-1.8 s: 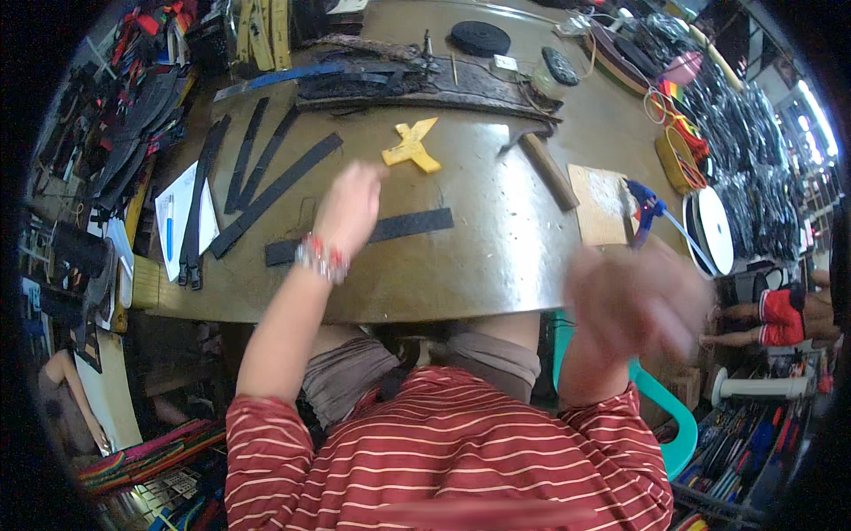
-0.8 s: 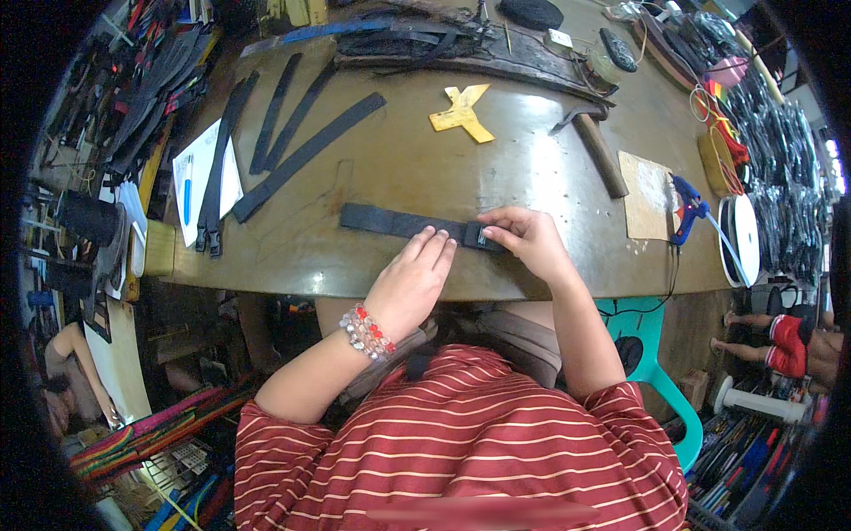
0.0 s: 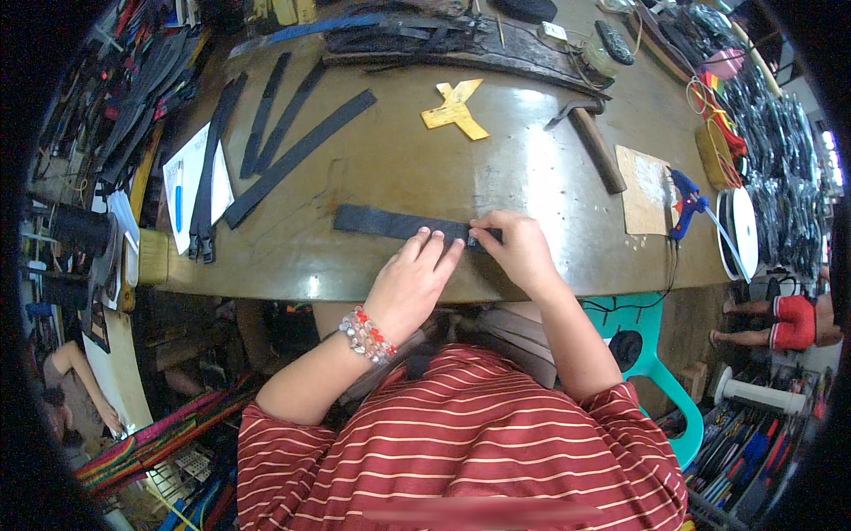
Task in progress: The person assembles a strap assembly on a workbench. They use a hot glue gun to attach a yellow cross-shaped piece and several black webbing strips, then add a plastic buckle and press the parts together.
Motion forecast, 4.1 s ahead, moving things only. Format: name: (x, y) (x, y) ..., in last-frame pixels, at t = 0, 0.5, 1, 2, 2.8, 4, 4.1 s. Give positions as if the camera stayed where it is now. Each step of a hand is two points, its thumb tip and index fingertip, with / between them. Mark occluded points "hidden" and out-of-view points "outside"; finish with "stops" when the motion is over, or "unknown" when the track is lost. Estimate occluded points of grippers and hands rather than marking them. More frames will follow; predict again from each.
wide black webbing strap with label: (414, 227) (417, 225) (418, 225) (436, 205) stops
hammer with wooden handle: (593, 143) (600, 164) (526, 288) (575, 186) (589, 158) stops
right hand: (476, 234)/(479, 225) (593, 194)/(600, 157) (527, 313)/(538, 269) (579, 218)/(586, 188) (671, 216)/(688, 227) (548, 170)/(547, 157) (507, 153)/(507, 139)

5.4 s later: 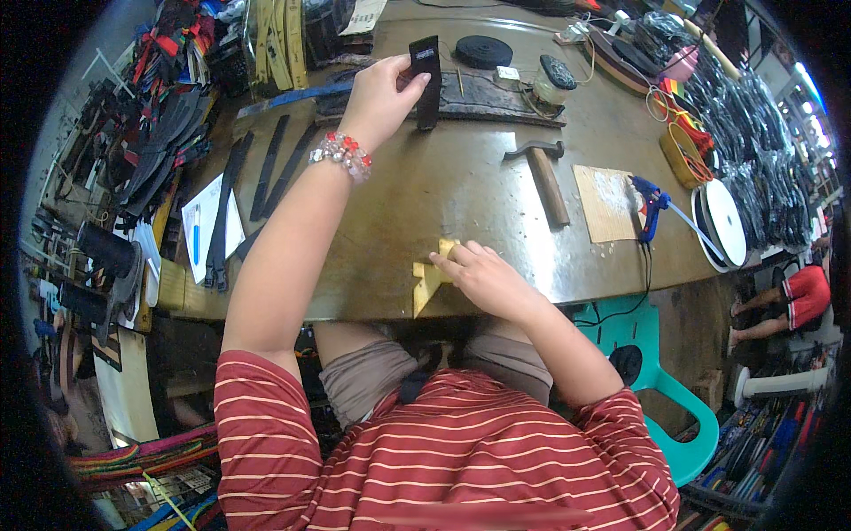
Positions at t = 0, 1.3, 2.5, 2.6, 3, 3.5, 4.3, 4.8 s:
wide black webbing strap with label: (427, 84) (434, 87) (427, 84) (427, 85) (430, 85) (428, 86) (440, 217) (440, 217)
yellow cross-shaped piece: (433, 275) (443, 253) (442, 259) (442, 259) (442, 259) (442, 259) (428, 264) (430, 264)
left hand: (427, 78)/(419, 71) (436, 90)/(425, 84) (423, 84)/(410, 81) (424, 84)/(410, 80) (425, 83)/(415, 74) (424, 85)/(412, 79) (414, 275)/(416, 262) (419, 279)/(416, 271)
right hand: (457, 281)/(434, 261) (475, 279)/(473, 271) (496, 284)/(512, 300) (496, 285)/(512, 301) (493, 284)/(509, 300) (495, 283)/(510, 300) (464, 282)/(452, 265) (461, 287)/(447, 266)

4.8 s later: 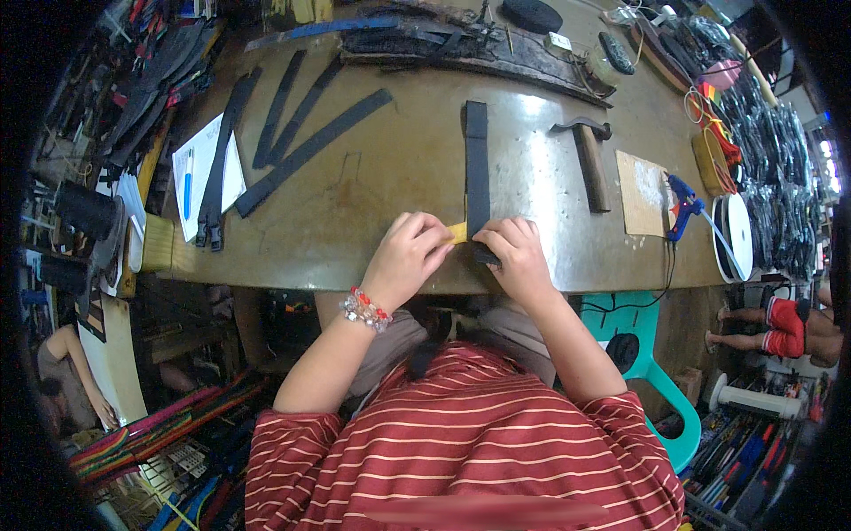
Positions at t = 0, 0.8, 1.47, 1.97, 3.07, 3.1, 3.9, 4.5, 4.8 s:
yellow cross-shaped piece: (460, 232) (459, 230) (460, 231) (489, 236) stops
blue hot glue gun: (685, 202) (685, 202) (685, 202) (685, 202) (536, 220) (533, 223) (529, 233) (535, 226) (538, 231)
left hand: (447, 248)/(445, 239) (444, 246)/(444, 237) (444, 247)/(445, 237) (446, 206)/(461, 204) (447, 199)/(470, 202) (447, 199)/(470, 202) (455, 203)/(470, 202) stops
right hand: (488, 260)/(479, 236) (487, 261)/(476, 237) (485, 255)/(476, 237) (569, 236)/(587, 217) (529, 245)/(542, 223) (527, 247)/(542, 224) (526, 254)/(538, 232) (527, 250)/(544, 231) (529, 252)/(550, 236)

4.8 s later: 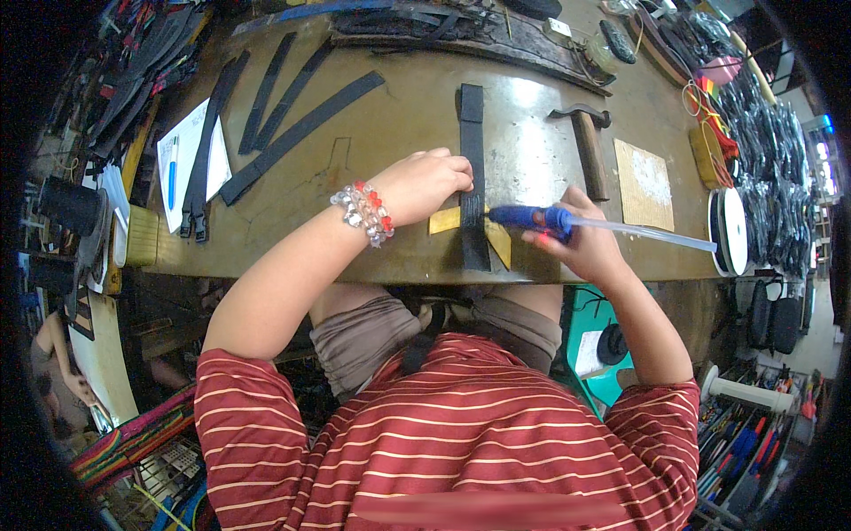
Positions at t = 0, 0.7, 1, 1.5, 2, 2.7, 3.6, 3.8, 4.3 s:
wide black webbing strap with label: (473, 177) (471, 175) (469, 175) (472, 175) (480, 172) (482, 148) (486, 156) (480, 172) (469, 175)
blue hot glue gun: (536, 219) (498, 249) (692, 192) (675, 192) stops
black webbing strap with plastic buckle: (203, 147) (203, 147) (203, 147) (203, 147) (203, 147) (212, 150) (228, 130) (235, 106) (492, 171)
black webbing strip with velcro end: (290, 94) (290, 94) (290, 94) (290, 94) (290, 94) (290, 94) (290, 94) (290, 94) (360, 146)
left hand: (450, 188)/(464, 188) (445, 187)/(461, 188) (442, 190)/(458, 188) (449, 197)/(465, 189) (464, 203)/(473, 195) (502, 204)/(508, 186) (485, 218)/(496, 191) (480, 207)/(489, 186) (449, 203)/(464, 192)
right hand: (526, 241)/(547, 224) (522, 261)/(540, 243) (673, 185)/(674, 187) (662, 209)/(675, 214) outside/(453, 510) (214, 239)/(212, 231) (222, 199)/(216, 192) (237, 128)/(223, 122) (583, 257)/(583, 252)

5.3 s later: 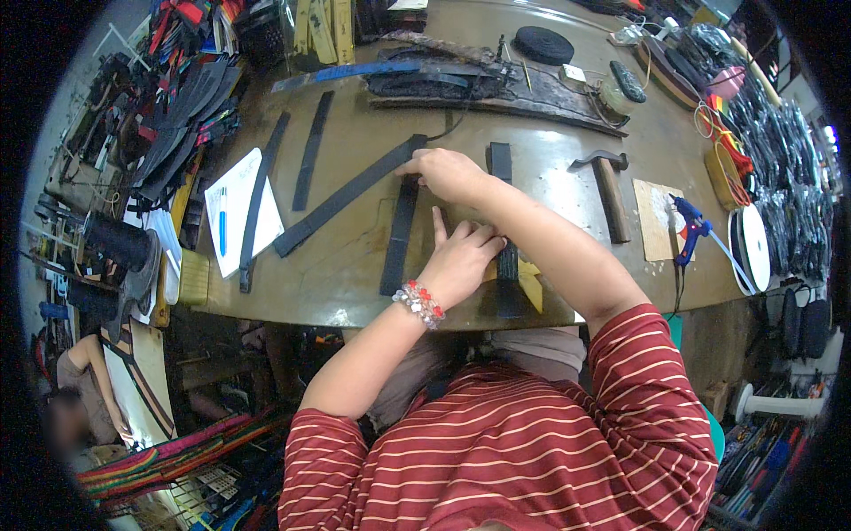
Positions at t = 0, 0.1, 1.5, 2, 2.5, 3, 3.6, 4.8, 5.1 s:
black webbing strap with plastic buckle: (445, 170) (445, 169) (577, 230) (582, 234) (580, 320) (555, 314) (549, 315) (536, 286) (519, 281)
left hand: (481, 256)/(497, 243) (480, 257)/(496, 243) (461, 252)/(485, 242) (466, 248)/(487, 242) (474, 253)/(492, 243) (477, 252)/(492, 241) (503, 251)/(492, 242) (507, 252)/(496, 236) (418, 192)/(413, 187)
right hand: (420, 178)/(409, 170) (418, 176)/(406, 168) (646, 289)/(656, 270) (533, 195)/(541, 183) (566, 306)/(566, 315) (536, 289)/(536, 299) (533, 286)/(535, 301) (523, 283)/(513, 261) (531, 282)/(514, 260)

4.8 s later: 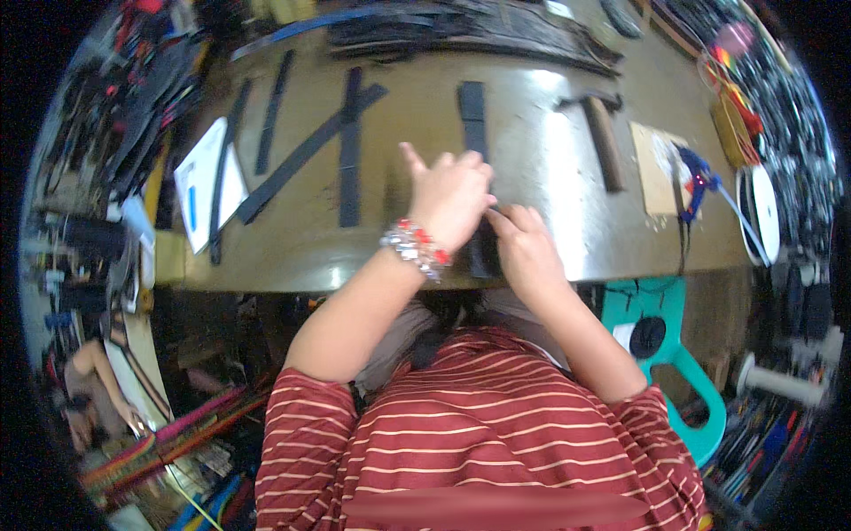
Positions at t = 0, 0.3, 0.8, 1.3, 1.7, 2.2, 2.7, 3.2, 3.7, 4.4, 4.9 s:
blue hot glue gun: (698, 177) (698, 177) (698, 177) (698, 177) (698, 177) (698, 177) (698, 177) (698, 177) (698, 177) (698, 132) (550, 203)
black webbing strap with plastic buckle: (519, 239) (499, 234) (494, 236) (493, 238) (493, 235) (492, 239) (492, 240) hidden hidden (545, 281) (545, 281)
black webbing strip with velcro end: (350, 146) (350, 146) (351, 149) (356, 130) (382, 239) (391, 246) (392, 247) (394, 242) (393, 247) stops
left hand: (486, 201)/(473, 184) (382, 141)/(378, 136) (362, 120)/(373, 109) (369, 153)/(368, 137) (428, 215)/(421, 210) (436, 220)/(431, 219) (441, 221)/(430, 221) (444, 233)/(440, 221) (438, 249)/(448, 231) (449, 258)/(469, 219) (456, 261)/(472, 222)
right hand: (504, 236)/(492, 211) (514, 234)/(494, 209) (513, 236)/(495, 210) (510, 233)/(494, 208) (509, 235)/(493, 209) (506, 239)/(493, 210) (510, 241)/(492, 210) (500, 247)/(479, 216) (497, 243)/(475, 217) (689, 139)/(709, 146) (541, 231)/(555, 204)

